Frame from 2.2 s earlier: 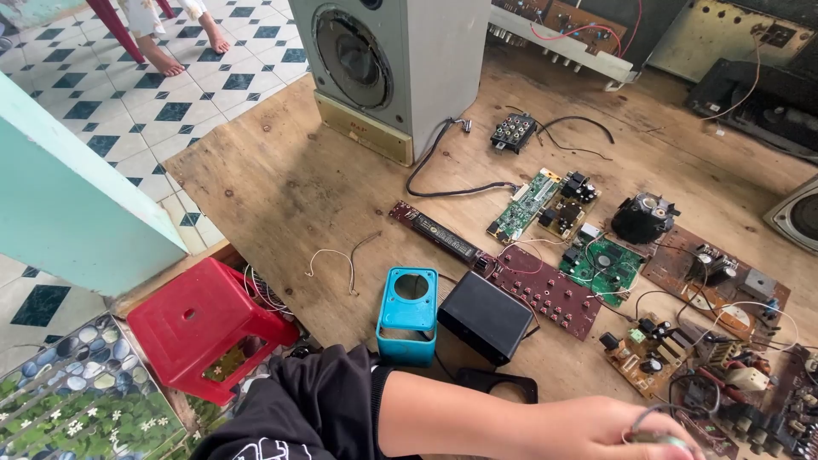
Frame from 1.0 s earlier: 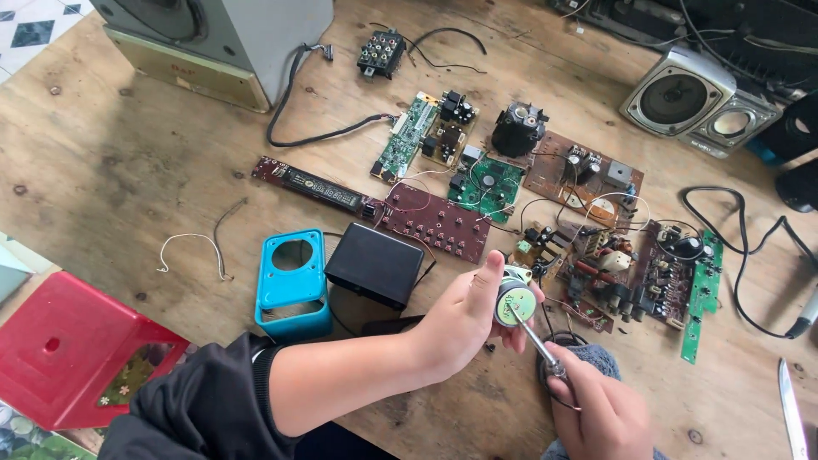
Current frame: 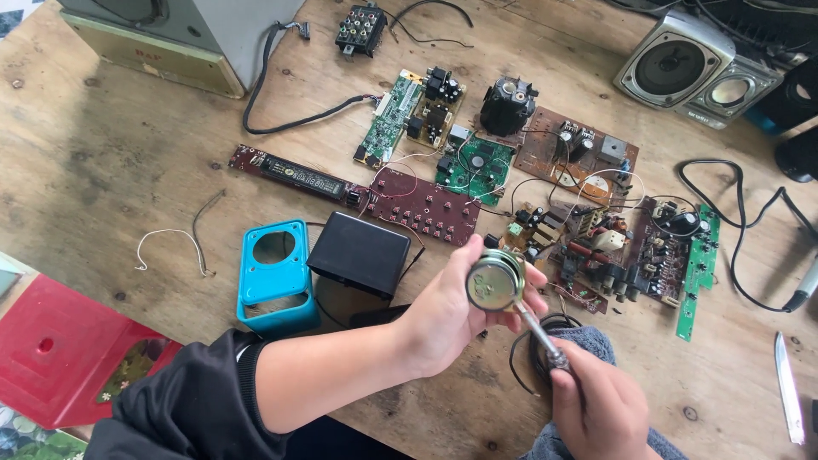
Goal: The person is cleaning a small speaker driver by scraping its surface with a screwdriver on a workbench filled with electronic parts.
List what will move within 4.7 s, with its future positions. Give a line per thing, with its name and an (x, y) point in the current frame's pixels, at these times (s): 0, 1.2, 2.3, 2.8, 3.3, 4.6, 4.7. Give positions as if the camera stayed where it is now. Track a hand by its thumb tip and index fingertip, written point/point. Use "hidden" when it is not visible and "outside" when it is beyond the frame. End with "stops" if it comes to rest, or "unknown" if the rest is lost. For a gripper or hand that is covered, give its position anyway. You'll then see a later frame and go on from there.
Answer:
small round speaker driver: (493, 281) (483, 266) (495, 276) stops
clear-handled screwdriver: (556, 356) (536, 353) (538, 350) (546, 342) (522, 364) (549, 333) (549, 334)
left hand: (476, 235)/(539, 284) (466, 231)/(536, 243) (472, 229)/(532, 268) (483, 235)/(538, 316) (474, 232)/(542, 311) (474, 234)/(549, 304) (473, 234)/(549, 304)
right hand: (555, 375)/(554, 345) (544, 371)/(543, 330) (543, 365)/(537, 333) (550, 361)/(545, 326) (549, 382)/(530, 357) (554, 349)/(542, 315) (552, 350)/(538, 318)

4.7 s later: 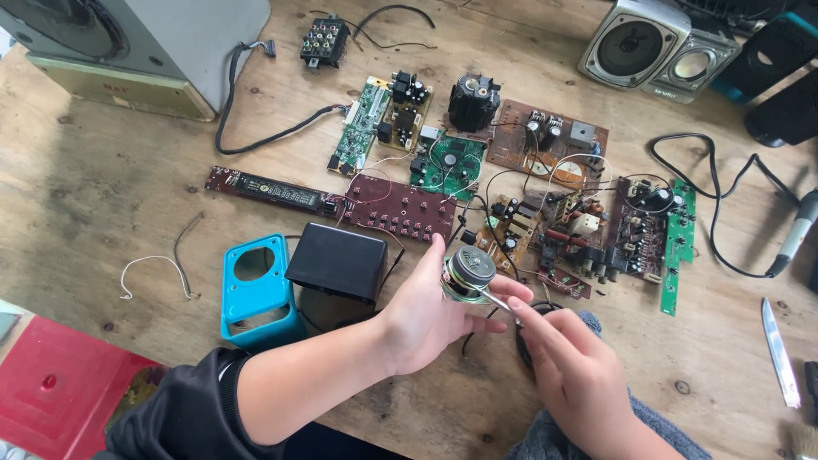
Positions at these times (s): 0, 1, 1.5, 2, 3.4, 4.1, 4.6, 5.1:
small round speaker driver: (469, 272) (462, 266) (481, 323) (480, 362) (463, 257) (482, 284) (484, 303) (465, 292)
clear-handled screwdriver: (527, 322) (543, 313) (556, 342) (555, 364) (536, 331) (531, 338) (530, 355) (525, 351)
left hand: (443, 231)/(521, 293) (450, 231)/(495, 276) (504, 306)/(514, 315) (495, 340)/(524, 345) (449, 229)/(491, 270) (471, 297)/(477, 269) (507, 348)/(461, 292) (442, 262)/(452, 275)
right hand: (532, 337)/(514, 307) (548, 334)/(545, 298) (573, 347)/(548, 331) (572, 360)/(563, 357) (543, 352)/(539, 323) (539, 360)/(529, 339) (542, 373)/(522, 363) (536, 368)/(524, 356)

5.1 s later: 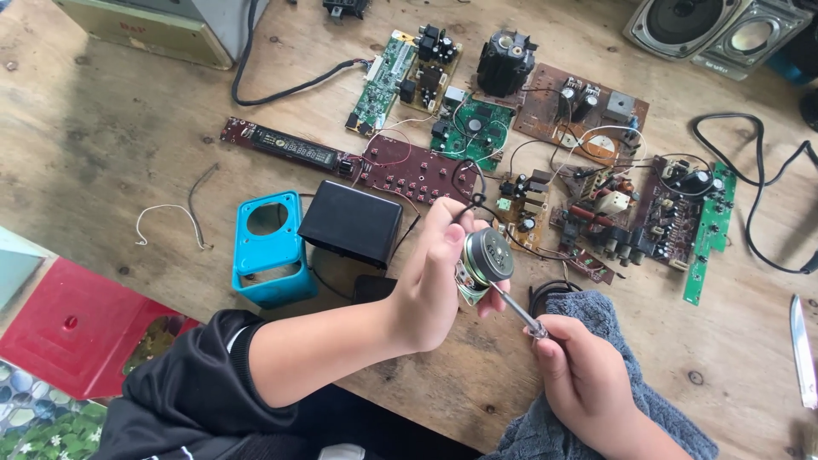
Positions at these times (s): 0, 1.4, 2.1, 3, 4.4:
small round speaker driver: (483, 261) (513, 268) (507, 284) (512, 257) (490, 246)
clear-handled screwdriver: (537, 328) (564, 328) (571, 333) (558, 320) (557, 307)
left hand: (462, 228)/(470, 242) (514, 297)/(503, 254) (521, 339)/(496, 255) (497, 215)/(530, 247) (480, 193)/(527, 236)
right hand: (547, 346)/(534, 333) (574, 346)/(563, 321) (585, 349)/(578, 320) (568, 332)/(562, 306) (558, 327)/(569, 296)

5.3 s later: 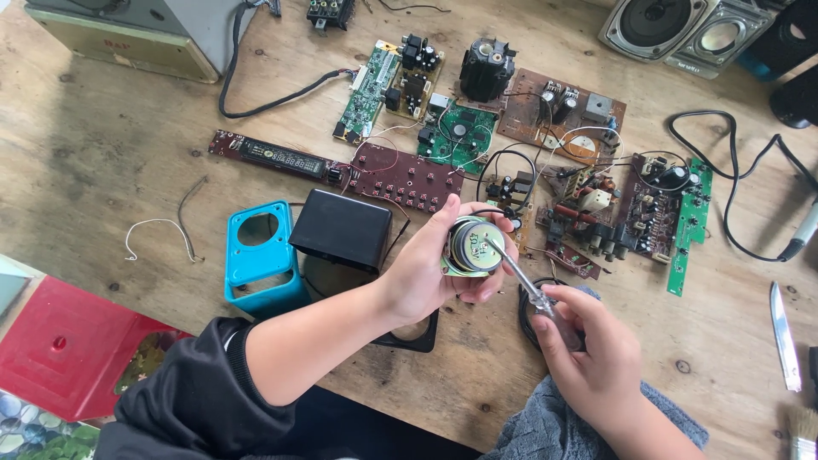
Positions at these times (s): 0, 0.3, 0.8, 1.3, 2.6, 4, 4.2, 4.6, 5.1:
small round speaker driver: (474, 247) (475, 248) (469, 249) (465, 258) (464, 242) (482, 246) (488, 250) (479, 252) (494, 251)
clear-handled screwdriver: (542, 302) (543, 303) (548, 300) (585, 314) (554, 289) (612, 321) (625, 300) (563, 237) (585, 230)
left hand: (461, 196)/(510, 235) (462, 198)/(510, 238) (464, 200)/(512, 248) (452, 189)/(493, 250) (462, 190)/(492, 243) (469, 209)/(507, 212) (464, 206)/(509, 206) (462, 207)/(502, 219) (454, 199)/(502, 213)
right hand: (543, 321)/(552, 294) (541, 322)/(549, 299) (553, 324)/(552, 307) (583, 328)/(591, 343) (552, 306)/(551, 293) (645, 352)/(650, 325) (654, 300)/(656, 288) (588, 204)/(606, 218) (614, 203)/(633, 211)

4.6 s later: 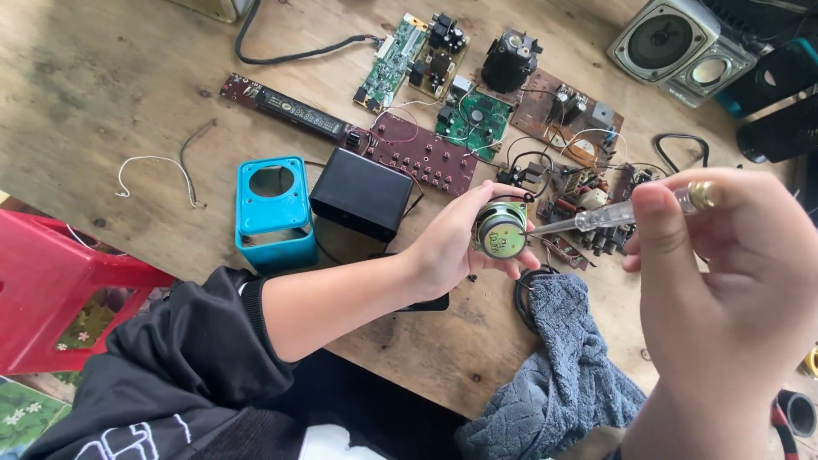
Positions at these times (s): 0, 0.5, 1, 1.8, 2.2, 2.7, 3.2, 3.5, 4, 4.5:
small round speaker driver: (501, 231) (518, 232) (584, 227) (515, 220) (476, 222) (492, 222) (521, 229) (507, 232) (506, 241) (503, 240)
clear-handled screwdriver: (616, 215) (634, 211) (714, 220) (633, 203) (603, 197) (653, 206) (623, 240) (624, 246) (610, 249) (590, 249)
left hand: (492, 187)/(525, 203) (490, 178)/(528, 197) (503, 185)/(546, 191) (499, 187)/(527, 194) (476, 172)/(501, 186) (483, 173)/(508, 178) (502, 187)/(524, 178) (497, 182)/(523, 206) (505, 191)/(529, 229) (505, 196)/(525, 226)
right hand: (649, 186)/(657, 202) (670, 187)/(676, 199) (773, 196)/(756, 205) unknown

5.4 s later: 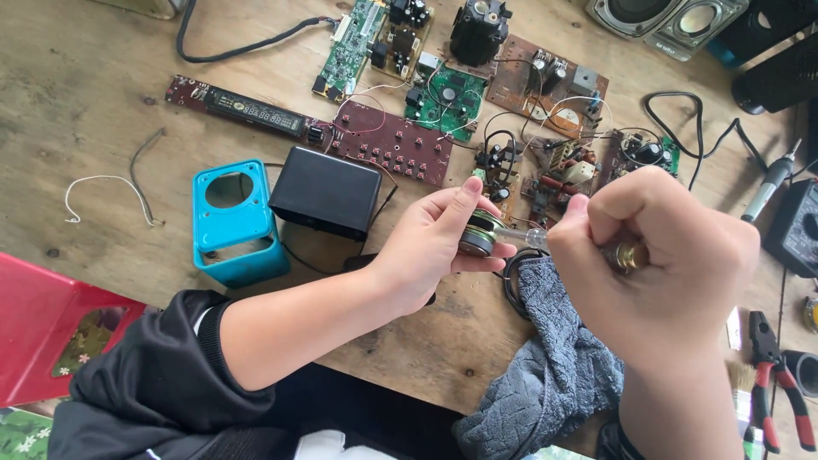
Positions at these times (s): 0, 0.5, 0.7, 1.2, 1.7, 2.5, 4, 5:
small round speaker driver: (478, 233) (474, 221) (471, 216) (469, 216) (469, 214) (467, 213) (460, 205) (494, 209)
clear-handled screwdriver: (550, 241) (547, 243) (639, 236) (580, 209) (579, 218) (581, 212) (527, 289) (588, 238)
left hand: (477, 181)/(492, 216) (473, 173)/(486, 203) (460, 164)/(482, 196) (452, 158)/(487, 193) (448, 157)/(485, 193) (436, 154)/(481, 186) (434, 153)/(476, 174) (467, 192)/(495, 204)
right hand: (578, 198)/(600, 247) (531, 236)/(529, 230) (586, 228)/(586, 208) (569, 199)/(598, 169) (569, 205)/(595, 170) (576, 195)/(602, 169) (520, 318)/(485, 303) (567, 234)/(560, 215)

